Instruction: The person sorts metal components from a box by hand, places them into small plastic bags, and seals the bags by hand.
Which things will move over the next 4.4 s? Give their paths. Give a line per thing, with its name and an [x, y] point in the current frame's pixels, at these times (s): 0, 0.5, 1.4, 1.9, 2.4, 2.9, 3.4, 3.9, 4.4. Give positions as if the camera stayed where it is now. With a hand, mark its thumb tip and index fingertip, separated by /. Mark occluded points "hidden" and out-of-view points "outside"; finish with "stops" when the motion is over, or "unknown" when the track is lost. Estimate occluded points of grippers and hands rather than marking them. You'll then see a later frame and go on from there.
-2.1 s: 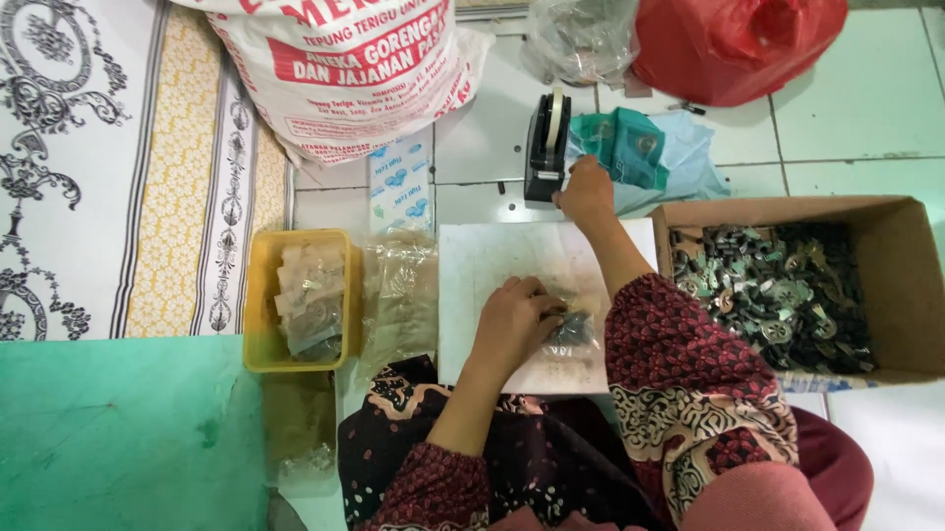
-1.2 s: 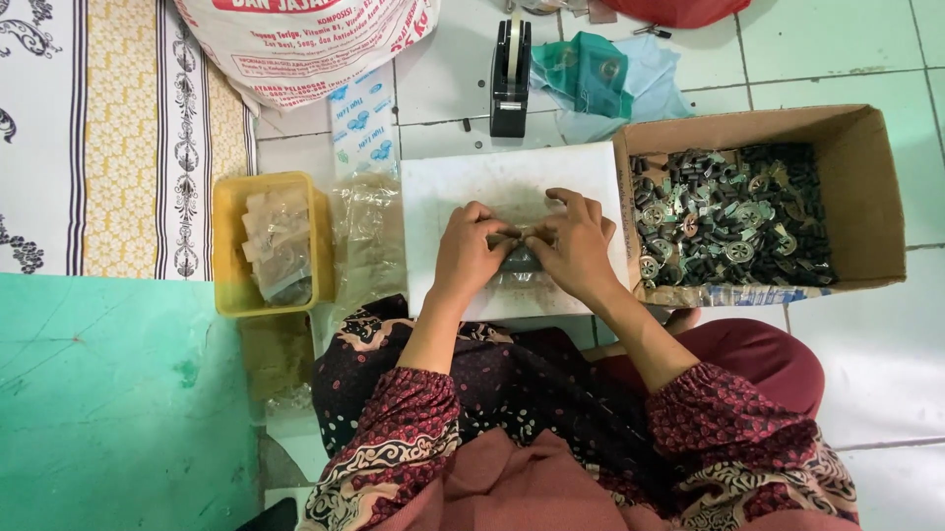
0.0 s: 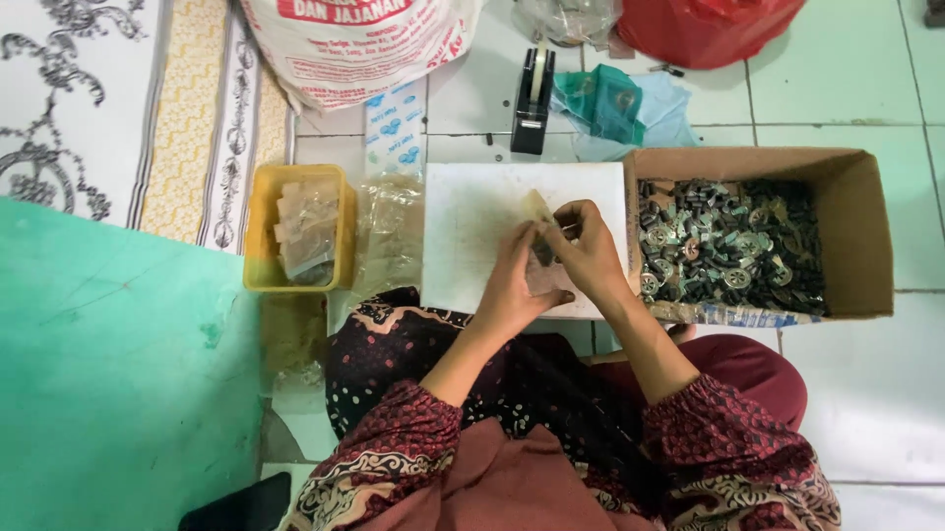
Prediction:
small clear bag of metal parts: [543, 236] [521, 295] [325, 316] [267, 286] [285, 286] [291, 281] [308, 277] stops
left hand: [572, 287]/[539, 222] [522, 286]/[525, 274] [323, 323]/[285, 296] [262, 287]/[235, 269] [291, 285]/[283, 267] [306, 284]/[301, 259] [357, 253]/[341, 224] [657, 259]/[664, 252] [653, 303]/[663, 276]
right hand: [549, 229]/[561, 215] [532, 268]/[538, 252] [363, 305]/[364, 280] [311, 279]/[295, 246] [321, 287]/[305, 267] [340, 289]/[313, 267] [454, 295]/[439, 283] [713, 227]/[711, 213] [687, 279]/[685, 264]

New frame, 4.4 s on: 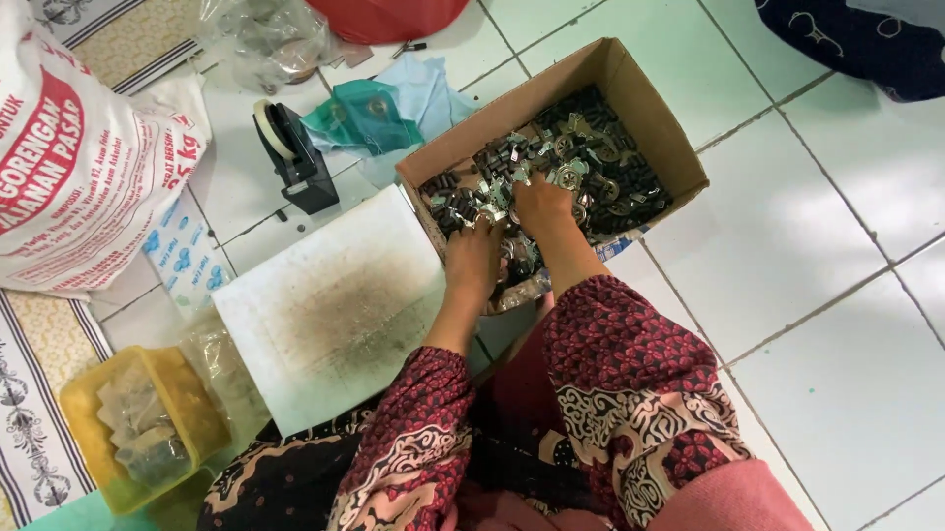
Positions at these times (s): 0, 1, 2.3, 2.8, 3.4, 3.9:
round silver metal disc: hidden [469, 213] [460, 210] [458, 216] [311, 327] [289, 313]
round silver metal disc: hidden hidden hidden hidden [416, 251] [326, 310]
left hand: [500, 259]/[494, 228] [460, 215]/[458, 193] [465, 209]/[459, 190] [456, 214]/[447, 193] [311, 332]/[303, 313] [284, 310]/[279, 286]
right hand: [530, 206]/[523, 192] [502, 211]/[499, 211] [476, 186]/[473, 187] [508, 240]/[505, 245] [418, 258]/[415, 241] [334, 315]/[333, 301]

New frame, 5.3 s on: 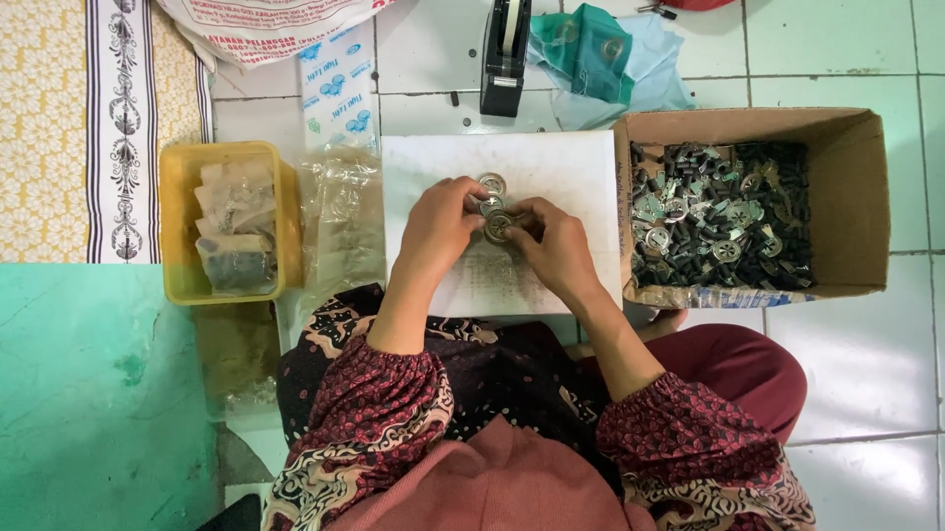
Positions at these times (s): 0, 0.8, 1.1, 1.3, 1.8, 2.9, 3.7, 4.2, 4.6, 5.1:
round silver metal disc: [492, 207] [456, 215] stops
round silver metal disc: [499, 227] [473, 245] stops
round silver metal disc: hidden hidden hidden hidden [735, 204] [710, 222] [564, 208] [492, 204] [491, 201] [481, 200]
round silver metal disc: hidden hidden hidden hidden [671, 237] [682, 220] [476, 226] [468, 213] [472, 212] [469, 225]
left hand: [479, 222]/[484, 198] [619, 243]/[632, 221] [679, 250]/[689, 241] [658, 249]/[666, 244] [686, 239]/[699, 220] [716, 234]/[716, 218] [484, 237]/[484, 222] [455, 222]/[456, 209] [455, 222]/[458, 209] [470, 236]/[468, 215]
right hand: [509, 235]/[511, 214] [677, 207]/[681, 189] [718, 269]/[726, 246] [724, 266]/[716, 257] [723, 236]/[730, 216] [742, 226]/[735, 219] [590, 214]/[585, 202] [498, 201]/[498, 186] [493, 216]/[489, 194] [504, 228]/[502, 209]

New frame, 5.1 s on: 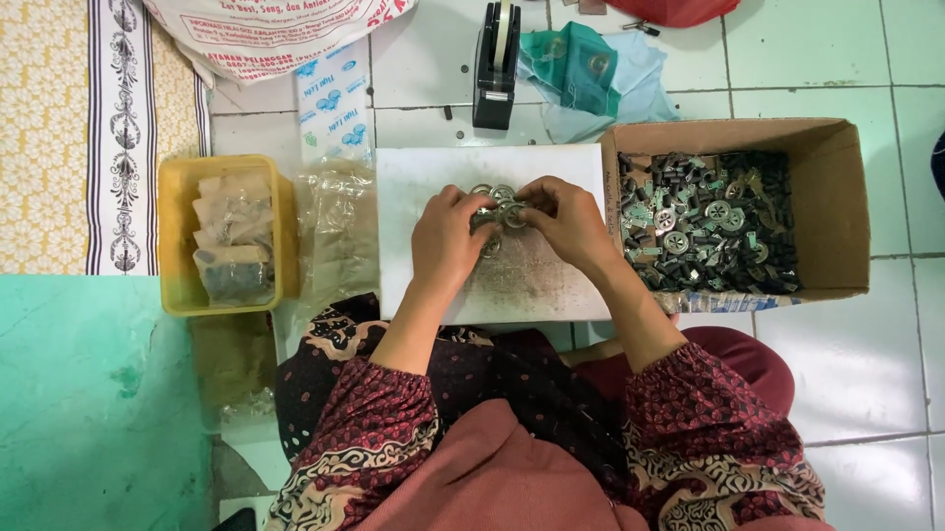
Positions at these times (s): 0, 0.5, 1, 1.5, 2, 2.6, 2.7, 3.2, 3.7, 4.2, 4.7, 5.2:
round silver metal disc: [486, 218] [504, 216] [506, 224] stops
round silver metal disc: hidden hidden hidden hidden [704, 205] [492, 255] [496, 259] [490, 253] [490, 254] [496, 251] [502, 244] [502, 244]
round silver metal disc: hidden hidden hidden hidden [704, 201] [512, 241] [513, 242] [505, 253] [505, 253] [508, 254] [517, 250] [517, 250]
left hand: [491, 226]/[489, 205] [489, 223]/[486, 210] [659, 242]/[666, 222] [669, 224]/[685, 213] [704, 204]/[709, 197] [492, 255]/[494, 240] [494, 257]/[495, 243] [502, 252]/[501, 241] [503, 256]/[500, 240] [504, 261]/[502, 243] [681, 260]/[698, 225] [689, 261]/[693, 227]
right hand: [522, 217]/[520, 200] [515, 220]/[516, 203] [695, 219]/[698, 207] [696, 239]/[690, 235] [720, 201]/[720, 196] [527, 241]/[525, 230] [526, 242]/[525, 232] [518, 239]/[520, 228] [517, 239]/[520, 229] [517, 238]/[523, 230] [728, 208]/[737, 197] [696, 233]/[703, 232]

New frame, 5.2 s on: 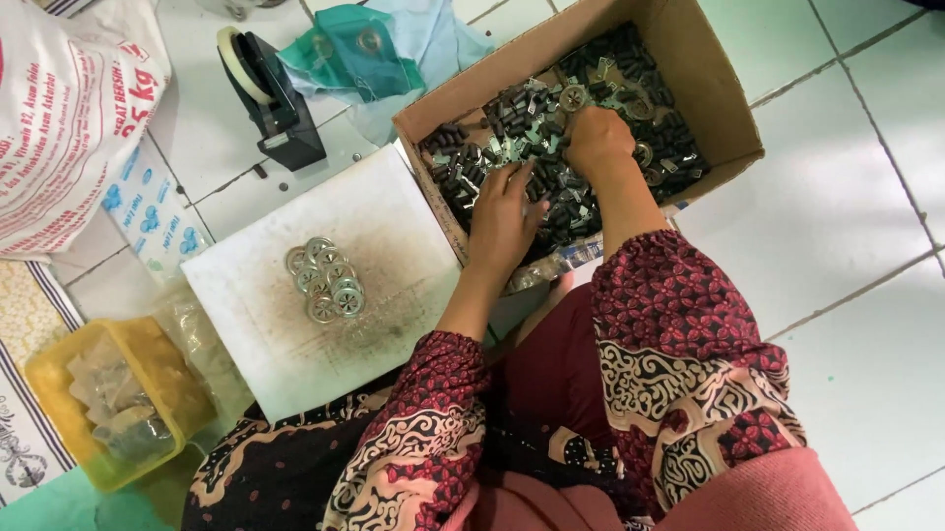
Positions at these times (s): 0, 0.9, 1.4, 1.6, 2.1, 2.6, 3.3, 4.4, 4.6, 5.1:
round silver metal disc: hidden hidden [534, 177] [526, 176] [295, 336] [331, 334] [333, 339] [345, 334] stops
round silver metal disc: hidden hidden [558, 138] [554, 123] [352, 284] [345, 325] [347, 328] [365, 320] stops
left hand: [544, 200]/[530, 163] [532, 191]/[520, 158] [525, 180]/[526, 171] [525, 184]/[522, 161] [301, 337]/[292, 320] [334, 327]/[323, 312] [340, 328]/[317, 314] [535, 241]/[529, 197] [534, 230]/[523, 188] [536, 221]/[519, 204]
right hand: [572, 145]/[581, 140] [571, 159]/[572, 159] [550, 155]/[549, 142] [557, 130]/[549, 114] [368, 273]/[352, 256] [352, 318]/[347, 302] [356, 335]/[343, 310] [584, 123]/[583, 128] [564, 161]/[551, 149] [533, 206]/[524, 192]

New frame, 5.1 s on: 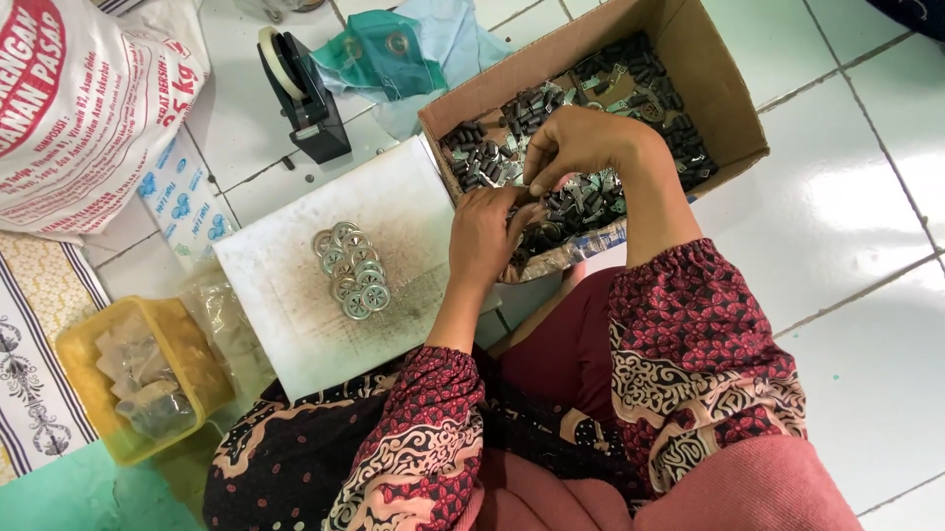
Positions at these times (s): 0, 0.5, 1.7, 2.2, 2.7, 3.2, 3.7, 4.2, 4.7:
round silver metal disc: hidden [538, 201] [545, 187] [344, 281] [351, 308] [352, 310] [344, 301] stops
round silver metal disc: hidden hidden [596, 125] [412, 191] [387, 285] [384, 288] [382, 288] [363, 264] [363, 264]
left hand: [540, 210]/[525, 195] [544, 203]/[533, 201] [543, 193]/[537, 186] [351, 286]/[335, 286] [342, 313]/[334, 314] [346, 310]/[322, 301] [304, 313]/[288, 304] [221, 327]/[220, 320] [227, 315]/[239, 314]
right hand: [539, 194]/[531, 182] [667, 139]/[676, 130] [601, 120]/[597, 115] [402, 203]/[387, 184] [367, 293]/[362, 283] [364, 308]/[350, 284] [346, 311]/[341, 290] [215, 329]/[189, 319] [241, 317]/[224, 304]

